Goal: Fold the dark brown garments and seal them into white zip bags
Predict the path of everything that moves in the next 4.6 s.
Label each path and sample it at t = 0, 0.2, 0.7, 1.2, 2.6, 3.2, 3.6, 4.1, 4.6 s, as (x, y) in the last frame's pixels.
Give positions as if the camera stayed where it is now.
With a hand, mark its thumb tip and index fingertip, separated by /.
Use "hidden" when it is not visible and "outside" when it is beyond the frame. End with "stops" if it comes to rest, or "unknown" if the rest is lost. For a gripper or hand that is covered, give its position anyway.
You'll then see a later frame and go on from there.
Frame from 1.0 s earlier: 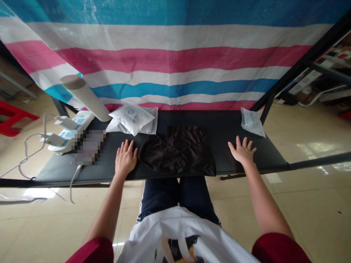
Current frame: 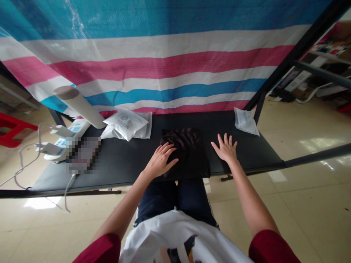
dark brown garment: (184, 153) (184, 153) (175, 159) (176, 149) (174, 157) (177, 157) (175, 157) (173, 157) (172, 154)
left hand: (177, 160)/(177, 149) (172, 177)/(173, 157) (157, 183)/(164, 173) (157, 154)/(153, 159) (154, 157)/(157, 154) (153, 164)/(153, 165) (160, 163)/(155, 167) (160, 158)/(149, 153) (158, 153)/(150, 152)
right hand: (212, 143)/(218, 135) (207, 150)/(210, 138) (198, 188)/(189, 171) (194, 150)/(196, 155) (193, 150)/(192, 146) (200, 155)/(199, 157) (195, 159)/(195, 157) (196, 158)/(193, 154) (191, 161)/(191, 156)

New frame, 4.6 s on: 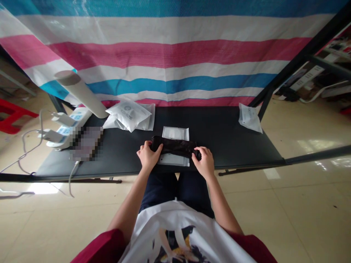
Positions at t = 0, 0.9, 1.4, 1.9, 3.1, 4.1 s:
dark brown garment: (175, 147) (180, 156) (182, 149) (182, 145) (184, 138) (193, 148)
white zip bag: (175, 156) (169, 146) (167, 148) (167, 148) (173, 153) (164, 154)
left hand: (161, 145)/(153, 144) (175, 175)/(173, 164) (176, 174)/(181, 169) (177, 153)/(176, 146) (180, 154)/(179, 146) (181, 151)/(175, 151)
right hand: (194, 154)/(194, 150) (193, 140)/(190, 139) (184, 135)/(180, 132) (189, 163)/(187, 152) (187, 134)/(185, 130) (195, 148)/(196, 143)

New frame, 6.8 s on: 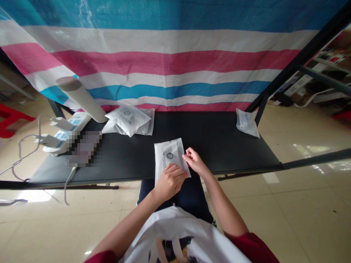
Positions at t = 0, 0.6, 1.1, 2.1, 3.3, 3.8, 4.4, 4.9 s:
white zip bag: (171, 160) (124, 165) (109, 160) stops
white zip bag: (247, 123) (247, 123) (245, 121) (173, 147) (172, 156) stops
left hand: (185, 176)/(188, 179) (132, 187)/(137, 185) (126, 181)/(124, 174) (166, 148)/(163, 137) (174, 133)/(175, 134) stops
right hand: (183, 155)/(188, 156) (208, 140)/(210, 141) (245, 127)/(255, 121) (166, 174)/(170, 156) (178, 140)/(178, 140) (177, 134)/(177, 137) (185, 162)/(186, 167) (187, 164)/(185, 162)

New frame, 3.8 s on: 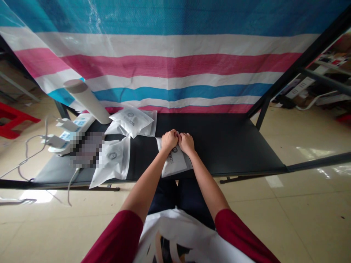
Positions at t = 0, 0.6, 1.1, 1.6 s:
right hand: (179, 135)/(179, 139) (188, 164)/(188, 169) (190, 165)/(188, 163) (187, 154)/(184, 152)

